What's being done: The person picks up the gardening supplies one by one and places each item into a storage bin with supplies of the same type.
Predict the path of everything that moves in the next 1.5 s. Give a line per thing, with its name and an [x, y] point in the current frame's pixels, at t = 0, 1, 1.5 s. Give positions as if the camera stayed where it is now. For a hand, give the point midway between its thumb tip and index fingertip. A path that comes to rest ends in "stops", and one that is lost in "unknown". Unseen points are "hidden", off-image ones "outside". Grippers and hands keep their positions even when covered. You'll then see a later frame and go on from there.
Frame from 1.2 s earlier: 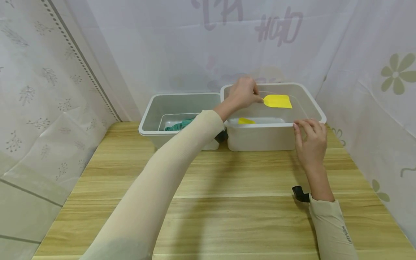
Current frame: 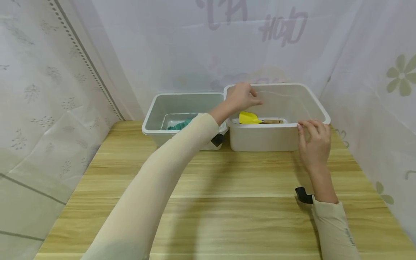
left hand: [255, 100] [245, 101] [244, 102]

